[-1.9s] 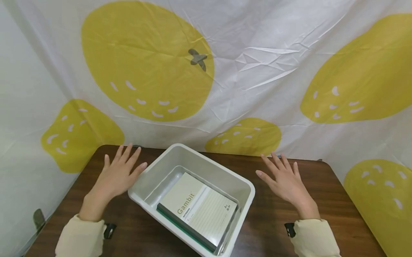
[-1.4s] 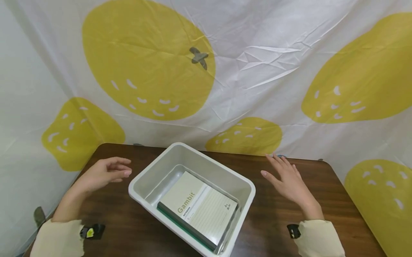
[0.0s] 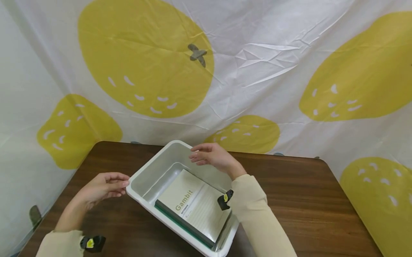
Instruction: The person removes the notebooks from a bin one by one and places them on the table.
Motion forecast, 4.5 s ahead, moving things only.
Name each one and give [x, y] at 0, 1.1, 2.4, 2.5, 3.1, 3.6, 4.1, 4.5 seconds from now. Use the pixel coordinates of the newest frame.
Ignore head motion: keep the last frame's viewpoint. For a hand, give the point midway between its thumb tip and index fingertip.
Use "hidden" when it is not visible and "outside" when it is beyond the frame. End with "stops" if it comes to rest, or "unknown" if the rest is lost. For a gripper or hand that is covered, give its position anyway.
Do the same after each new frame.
beige Gambit notebook with gray spine: [195, 206] [195, 206] [193, 209] [193, 209] [192, 208] [194, 204] [195, 186] [200, 167]
right hand: [196, 151] [189, 169] [191, 175] [190, 175] [190, 170] [192, 167] [201, 151] [215, 131]

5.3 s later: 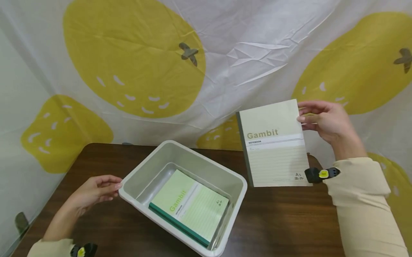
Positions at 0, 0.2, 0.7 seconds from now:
beige Gambit notebook with gray spine: hidden [283, 154] [270, 185]

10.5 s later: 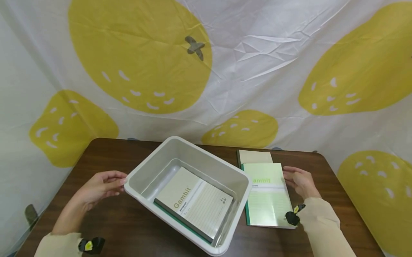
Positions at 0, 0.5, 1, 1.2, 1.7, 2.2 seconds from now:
right hand: [282, 169] [280, 160] [274, 142] [268, 136] [239, 129] [202, 145]

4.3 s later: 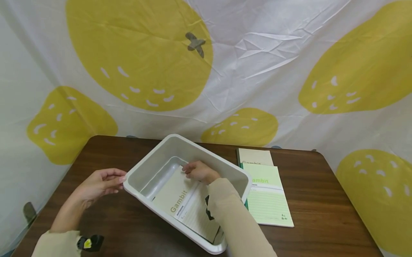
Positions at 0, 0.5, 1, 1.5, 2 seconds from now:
beige Gambit notebook with gray spine: [192, 203] [191, 203] [190, 203] [188, 196] [189, 176]
right hand: [189, 172] [188, 167] [186, 165] [187, 159] [190, 144]

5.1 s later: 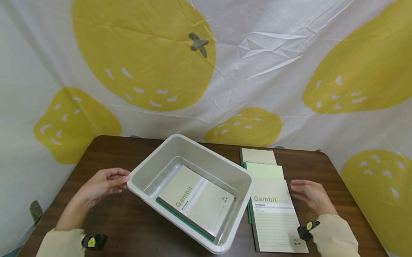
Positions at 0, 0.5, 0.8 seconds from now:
right hand: [290, 183] [287, 159] [273, 142]

